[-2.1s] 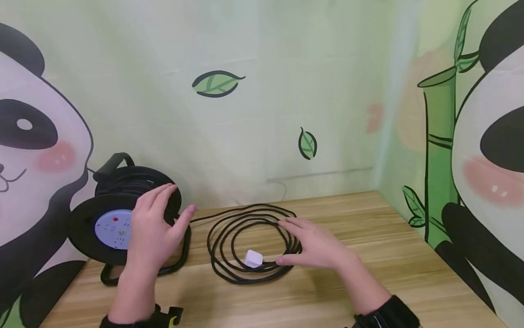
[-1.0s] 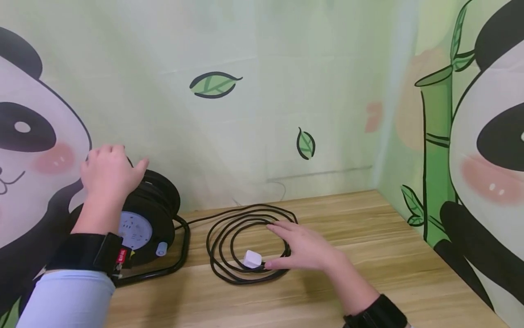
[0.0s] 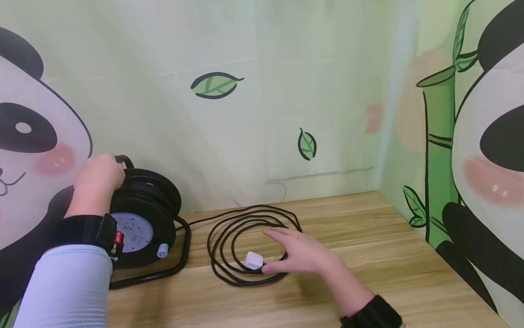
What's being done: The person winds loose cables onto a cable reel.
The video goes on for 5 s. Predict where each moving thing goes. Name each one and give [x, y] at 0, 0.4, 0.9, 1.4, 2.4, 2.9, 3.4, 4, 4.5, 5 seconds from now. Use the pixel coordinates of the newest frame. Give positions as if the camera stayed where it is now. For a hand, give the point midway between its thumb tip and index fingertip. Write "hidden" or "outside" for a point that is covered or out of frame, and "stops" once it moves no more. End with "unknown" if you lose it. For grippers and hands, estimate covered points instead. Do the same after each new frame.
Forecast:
black cable reel: [135, 221] [135, 226] [135, 236] stops
black cable with white plug: [252, 244] [252, 244] [252, 244] [252, 244] [257, 245] [266, 244] [285, 245] [312, 243] [321, 242] [322, 243]
left hand: [125, 170] [126, 174] [127, 177] [126, 182] [125, 182] [125, 182] [126, 181] [125, 181] [126, 180] [127, 174]
right hand: [260, 242] [261, 243] [263, 251] [265, 263] [268, 268] [287, 266] [316, 263] [351, 251] [358, 249] unknown

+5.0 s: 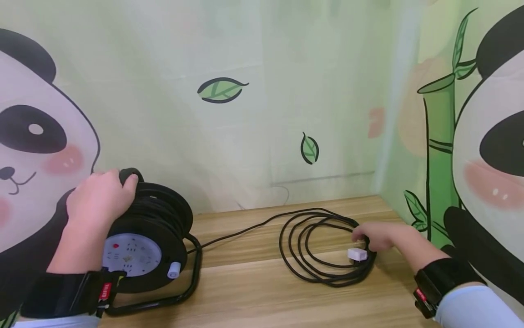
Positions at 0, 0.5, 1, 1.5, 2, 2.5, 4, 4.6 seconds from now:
left hand: [135, 174] [146, 194] [170, 245] [177, 265] [179, 269] [180, 267] stops

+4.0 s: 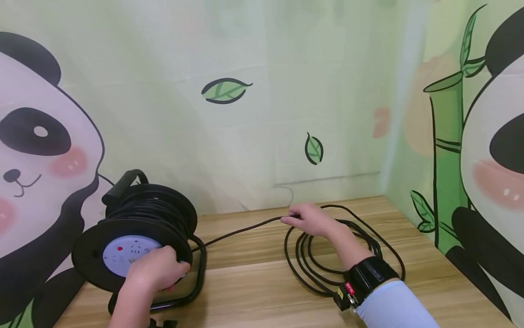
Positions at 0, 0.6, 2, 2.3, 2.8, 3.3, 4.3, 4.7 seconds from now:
left hand: [186, 264] [185, 265] [160, 283] [151, 285] [128, 286] [117, 285] stops
right hand: [284, 218] [284, 221] [246, 237] [237, 238] [221, 241] [209, 242] [236, 232] [255, 227]

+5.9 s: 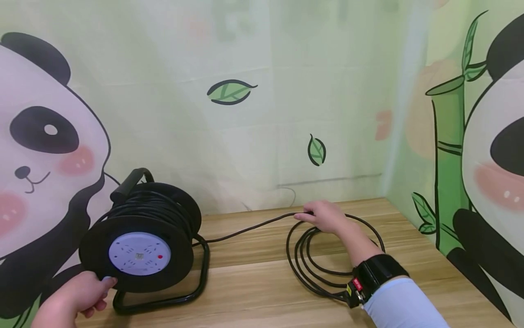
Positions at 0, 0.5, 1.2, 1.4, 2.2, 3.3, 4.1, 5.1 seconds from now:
left hand: [121, 282] [119, 281] [107, 268] [104, 261] [106, 235] [149, 228] [166, 226] [165, 228]
right hand: [297, 215] [297, 217] [284, 222] [279, 223] [259, 230] [224, 244] [212, 252] [253, 229]

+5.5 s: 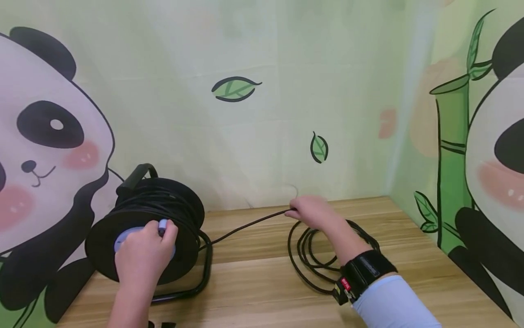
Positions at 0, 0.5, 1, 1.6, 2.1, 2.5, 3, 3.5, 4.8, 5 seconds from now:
left hand: [170, 225] [172, 226] [174, 225] [185, 237] [192, 253] [193, 252] [188, 265] [180, 270] [143, 279] [146, 278]
right hand: [286, 212] [302, 205] [301, 206] [287, 212] [270, 217] [267, 220] [261, 224] [244, 228] [214, 241] [214, 241]

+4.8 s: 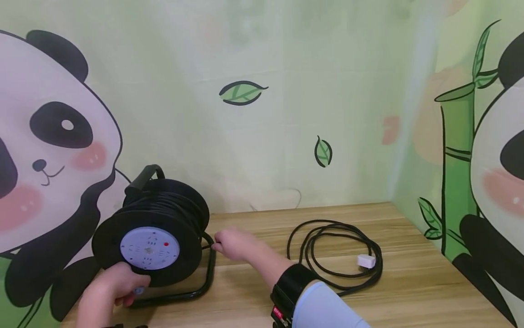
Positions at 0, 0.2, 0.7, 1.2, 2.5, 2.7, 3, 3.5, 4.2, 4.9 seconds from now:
black cable with white plug: [334, 253] [334, 253] [336, 252] [336, 251] [349, 245] [350, 244] [353, 245] [358, 247] [364, 247] [365, 249]
left hand: [148, 279] [151, 278] [152, 279] [151, 280] [149, 278] [149, 278] [148, 278] [146, 278] [134, 273] [121, 262]
right hand: [218, 243] [219, 243] [236, 238] [261, 228] [326, 204] [326, 200] [325, 202] [325, 205] [313, 211] [300, 215]

